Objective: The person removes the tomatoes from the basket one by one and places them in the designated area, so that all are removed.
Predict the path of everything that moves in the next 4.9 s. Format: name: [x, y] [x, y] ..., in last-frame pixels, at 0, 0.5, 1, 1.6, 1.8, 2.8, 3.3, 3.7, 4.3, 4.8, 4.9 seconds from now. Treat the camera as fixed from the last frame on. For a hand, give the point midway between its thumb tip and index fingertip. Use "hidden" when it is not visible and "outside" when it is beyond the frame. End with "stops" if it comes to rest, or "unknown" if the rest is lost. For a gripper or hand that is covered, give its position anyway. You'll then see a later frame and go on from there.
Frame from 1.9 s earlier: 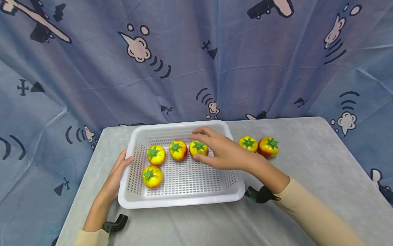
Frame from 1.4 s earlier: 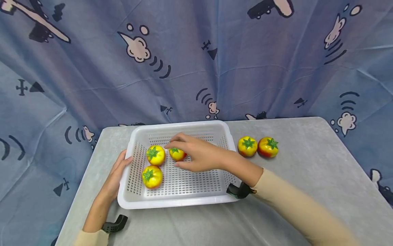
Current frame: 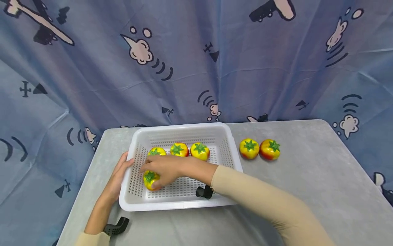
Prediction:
yellow-red tomato: [152, 180] [152, 181] [151, 182] [151, 179] [153, 178] [173, 172] [183, 169] [192, 162] [206, 157] [219, 154] [222, 153]
right hand: [152, 180] [153, 182] [153, 184] [153, 182] [155, 181] [174, 175] [185, 171] [193, 164] [208, 158] [221, 155] [224, 154]

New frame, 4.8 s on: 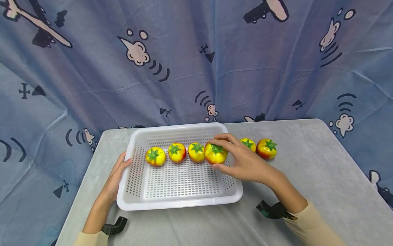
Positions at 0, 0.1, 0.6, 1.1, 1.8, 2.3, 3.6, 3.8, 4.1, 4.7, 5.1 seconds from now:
yellow-red tomato: [216, 153] [219, 152] [232, 149] [246, 145] [262, 144] [274, 141] [288, 146] [288, 147] [286, 148] stops
right hand: [217, 154] [220, 154] [234, 150] [247, 145] [264, 144] [277, 142] [291, 145] [291, 146] [288, 148] stops

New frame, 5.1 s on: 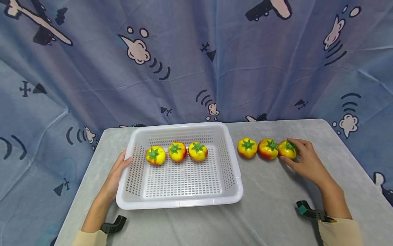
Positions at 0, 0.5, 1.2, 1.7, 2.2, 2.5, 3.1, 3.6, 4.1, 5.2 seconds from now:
right hand: [289, 148] [291, 147] [291, 142] [278, 141] [261, 140] [250, 139] [227, 139] [211, 140] [202, 143] [197, 151]

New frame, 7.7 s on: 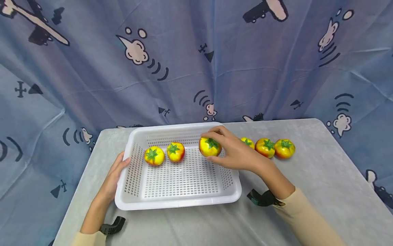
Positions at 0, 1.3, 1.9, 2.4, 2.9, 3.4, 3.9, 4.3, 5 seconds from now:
yellow-red tomato: [210, 146] [241, 147] [249, 154] [249, 161] [249, 164] stops
right hand: [211, 147] [242, 148] [250, 155] [250, 161] stops

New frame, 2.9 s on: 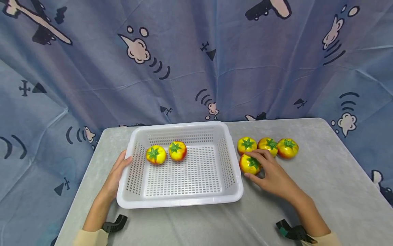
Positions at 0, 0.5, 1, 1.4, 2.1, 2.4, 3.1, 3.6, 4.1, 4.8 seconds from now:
right hand: [252, 164] [252, 166] [252, 166] [252, 165] [253, 164] [252, 163] [256, 160] [251, 154] [239, 149] [228, 145]

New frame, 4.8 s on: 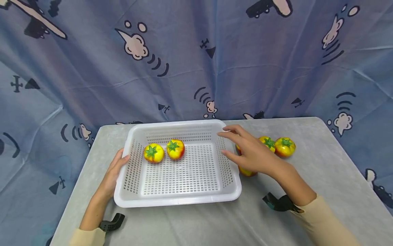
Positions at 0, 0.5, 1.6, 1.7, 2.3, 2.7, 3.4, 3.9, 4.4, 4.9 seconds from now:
right hand: [226, 144] [219, 140] [189, 143] [186, 144] [180, 146] [179, 147] stops

